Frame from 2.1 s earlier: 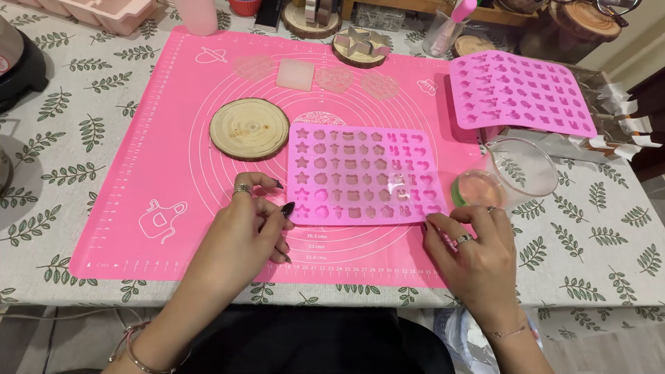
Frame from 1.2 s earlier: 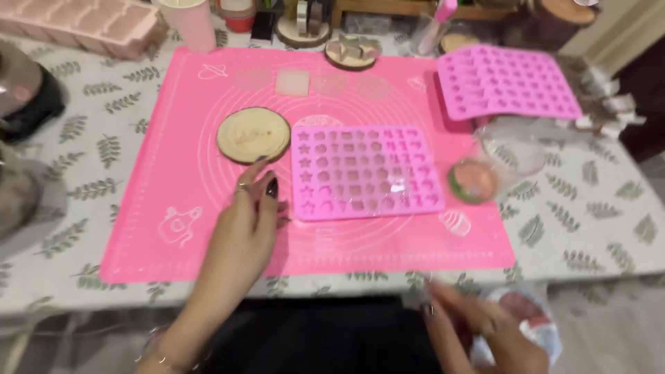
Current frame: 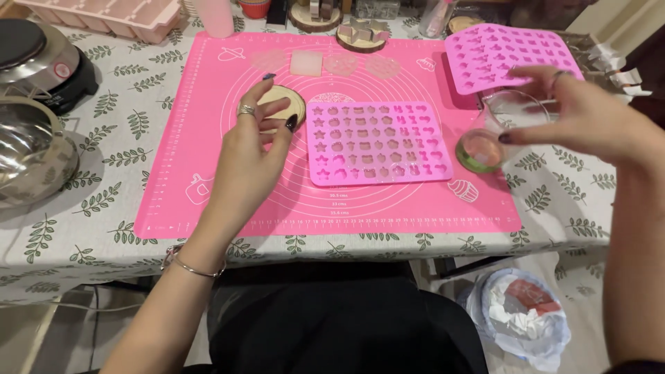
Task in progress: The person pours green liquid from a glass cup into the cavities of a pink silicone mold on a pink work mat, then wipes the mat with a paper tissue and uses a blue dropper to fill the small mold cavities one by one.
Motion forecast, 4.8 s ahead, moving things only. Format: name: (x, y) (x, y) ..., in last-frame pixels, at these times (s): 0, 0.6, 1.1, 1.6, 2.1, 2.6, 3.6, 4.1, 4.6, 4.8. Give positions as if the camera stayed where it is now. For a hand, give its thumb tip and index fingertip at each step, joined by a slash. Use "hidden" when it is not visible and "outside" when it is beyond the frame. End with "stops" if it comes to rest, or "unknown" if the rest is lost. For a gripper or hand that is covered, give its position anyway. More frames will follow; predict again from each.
clear glass beaker: (497, 133) (448, 32) (346, 37) (258, 66) stops
left hand: (284, 129)/(267, 82) (278, 123)/(258, 75) (289, 144)/(231, 59) (274, 153)/(190, 61) (275, 151)/(275, 140) (281, 151)/(278, 136) (290, 164)/(291, 148) stops
right hand: (512, 135)/(518, 69) (459, 28)/outside (346, 35)/outside (271, 62)/outside (457, 138)/(453, 151) (451, 140)/(445, 150) (464, 145)/(456, 146) stops

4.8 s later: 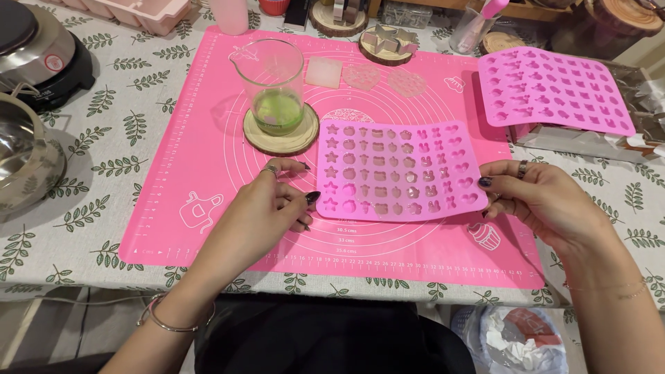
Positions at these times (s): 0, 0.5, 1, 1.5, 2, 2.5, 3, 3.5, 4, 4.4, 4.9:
left hand: (301, 199)/(302, 175) (300, 199)/(301, 175) (310, 206)/(311, 187) (313, 208)/(300, 188) (299, 209)/(286, 175) (335, 229)/(336, 172) (340, 223)/(343, 174) (337, 221)/(343, 174) (339, 219)/(341, 176) (339, 219)/(340, 179) (338, 218)/(332, 170)
right hand: (493, 180)/(479, 179) (493, 181)/(481, 179) (485, 196)/(475, 193) (490, 200)/(475, 193) (500, 214)/(485, 214) (452, 229)/(461, 212) (450, 226)/(459, 216) stops

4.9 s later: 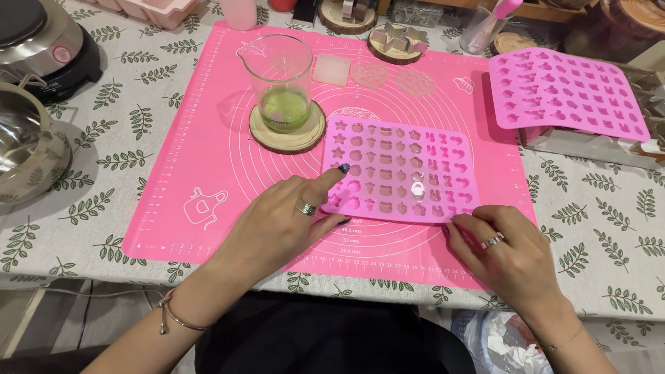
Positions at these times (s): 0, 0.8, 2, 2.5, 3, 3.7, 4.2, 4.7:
left hand: (341, 218)/(336, 170) (304, 179)/(300, 147) (348, 217)/(328, 147) (307, 182)/(300, 150) (315, 192)/(304, 139) (318, 192)/(301, 136) stops
right hand: (454, 226)/(463, 218) (482, 182)/(480, 172) (449, 225)/(459, 219) stops

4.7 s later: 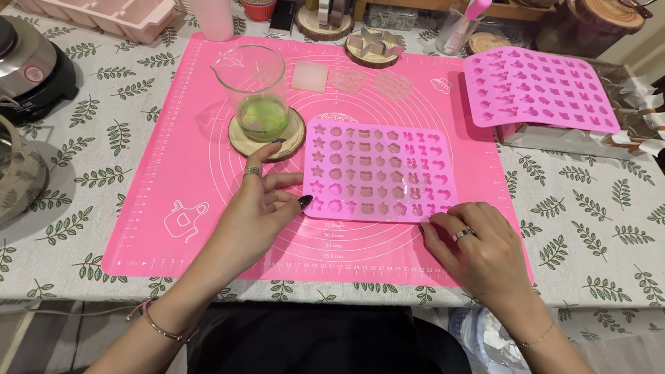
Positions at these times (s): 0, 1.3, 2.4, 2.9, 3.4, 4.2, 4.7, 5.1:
clear glass beaker: (258, 93) (265, 97) (503, 160) (500, 159) (491, 159) (487, 158) (480, 146) (480, 144)
left hand: (300, 203)/(279, 146) (223, 170)/(215, 144) (265, 158)/(251, 118) (279, 163)/(266, 127) (272, 158)/(258, 125) (266, 155)/(255, 123) stops
right hand: (427, 226)/(439, 221) (265, 106)/(290, 42) (508, 168)/(516, 104) (491, 175)/(506, 119) (479, 182)/(492, 125) (474, 183)/(491, 122) (468, 176)/(488, 116) (470, 172)/(488, 115)

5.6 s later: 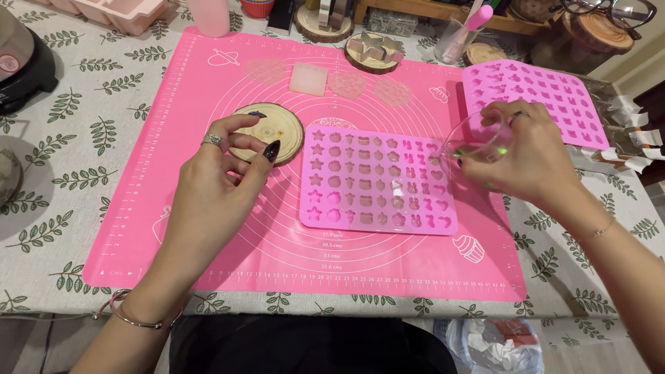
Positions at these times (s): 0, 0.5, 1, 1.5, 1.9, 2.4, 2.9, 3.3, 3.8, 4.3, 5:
clear glass beaker: (478, 149) (473, 143) (485, 153) (488, 177) (487, 182) (487, 182) (488, 183) (490, 197) (491, 199) (492, 199) (494, 210)
right hand: (469, 166)/(488, 119) (460, 163)/(487, 116) (476, 173)/(492, 129) (480, 205)/(495, 151) (478, 208)/(492, 154) (477, 209)/(491, 152) (477, 208)/(494, 155) (480, 223)/(496, 164) (481, 226)/(497, 167) (482, 228)/(499, 165) (487, 242)/(499, 173)

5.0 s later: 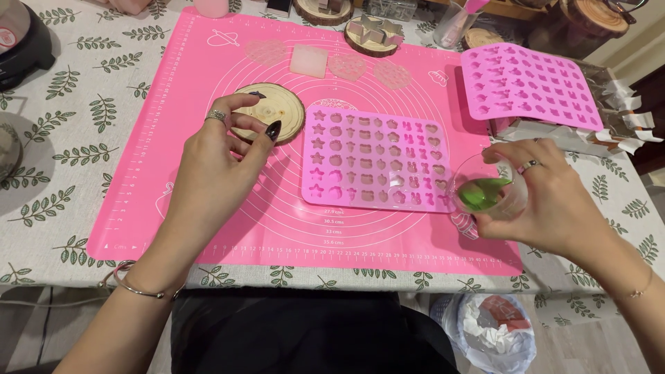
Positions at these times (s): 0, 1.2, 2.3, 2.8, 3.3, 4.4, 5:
clear glass beaker: (489, 187) (481, 187) (478, 172) (476, 168) (475, 154) (471, 137) (467, 139)
right hand: (482, 219)/(495, 152) (473, 222)/(488, 153) (469, 203)/(482, 136) (465, 201)/(477, 132) (464, 187)/(481, 122) (462, 167)/(477, 108) (458, 167)/(471, 109)

